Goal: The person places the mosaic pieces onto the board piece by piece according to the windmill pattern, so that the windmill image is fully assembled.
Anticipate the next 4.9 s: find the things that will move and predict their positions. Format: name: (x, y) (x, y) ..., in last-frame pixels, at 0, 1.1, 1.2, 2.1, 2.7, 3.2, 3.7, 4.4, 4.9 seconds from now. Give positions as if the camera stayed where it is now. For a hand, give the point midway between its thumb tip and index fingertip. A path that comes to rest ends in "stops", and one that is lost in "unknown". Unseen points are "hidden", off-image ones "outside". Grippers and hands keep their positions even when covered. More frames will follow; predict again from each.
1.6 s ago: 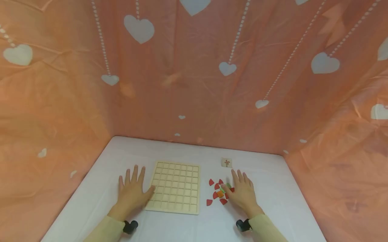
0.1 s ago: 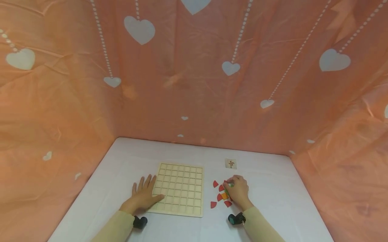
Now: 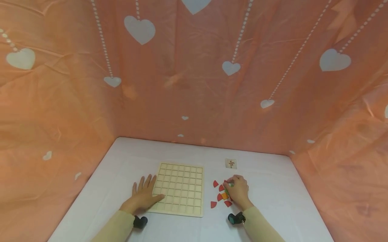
red quarter-circle mosaic piece: (226, 183) (203, 174) (198, 174) (181, 173) stops
right hand: (223, 184) (201, 176) (195, 176) (178, 174) (179, 174) (181, 173) (210, 178) (218, 188) (218, 188)

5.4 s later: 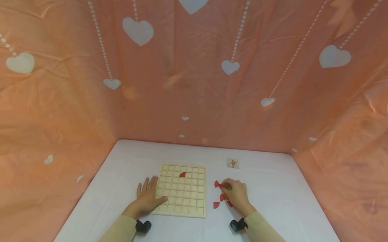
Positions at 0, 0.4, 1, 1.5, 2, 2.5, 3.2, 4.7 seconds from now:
red quarter-circle mosaic piece: (222, 186) (213, 182) (183, 178) stops
right hand: (219, 187) (210, 183) (181, 180) (180, 179) (182, 179) (210, 179) (238, 188) (240, 194)

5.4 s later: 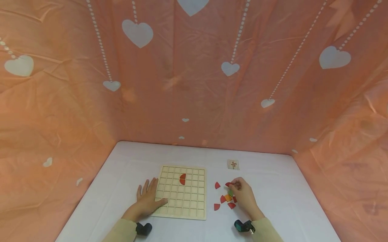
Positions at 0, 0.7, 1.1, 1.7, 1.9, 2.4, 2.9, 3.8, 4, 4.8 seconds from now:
red quarter-circle mosaic piece: (229, 184) (193, 185) (190, 183) stops
right hand: (228, 185) (193, 184) (188, 182) (187, 183) (189, 184) (206, 181) (229, 189) (235, 197) stops

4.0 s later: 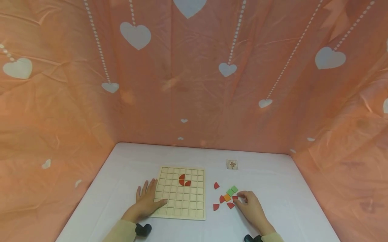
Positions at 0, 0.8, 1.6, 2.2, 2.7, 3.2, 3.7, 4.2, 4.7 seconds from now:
red quarter-circle mosaic piece: (235, 198) (236, 198) (235, 194) (213, 185) (197, 183) (195, 183) stops
right hand: (233, 198) (234, 199) (233, 194) (211, 185) (195, 182) (191, 182) (192, 185) stops

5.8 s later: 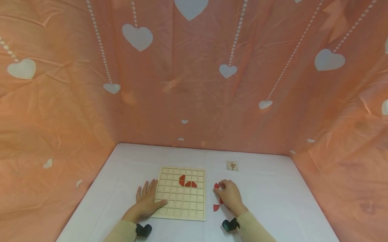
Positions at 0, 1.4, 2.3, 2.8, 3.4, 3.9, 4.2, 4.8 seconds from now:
red quarter-circle mosaic piece: (216, 186) (195, 187) (174, 189) stops
right hand: (214, 189) (193, 189) (172, 190) (171, 189) (171, 188) (177, 187) (196, 185) (217, 198)

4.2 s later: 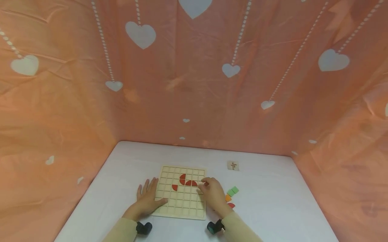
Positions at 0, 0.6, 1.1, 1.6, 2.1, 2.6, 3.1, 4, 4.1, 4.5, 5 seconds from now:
red quarter-circle mosaic piece: (216, 207) (216, 207) (216, 207) (217, 206) (215, 205) (213, 205) (207, 197) (182, 190) stops
right hand: (197, 184) (218, 198) (215, 205) (215, 207) (212, 207) (211, 207) (206, 199) (181, 190) stops

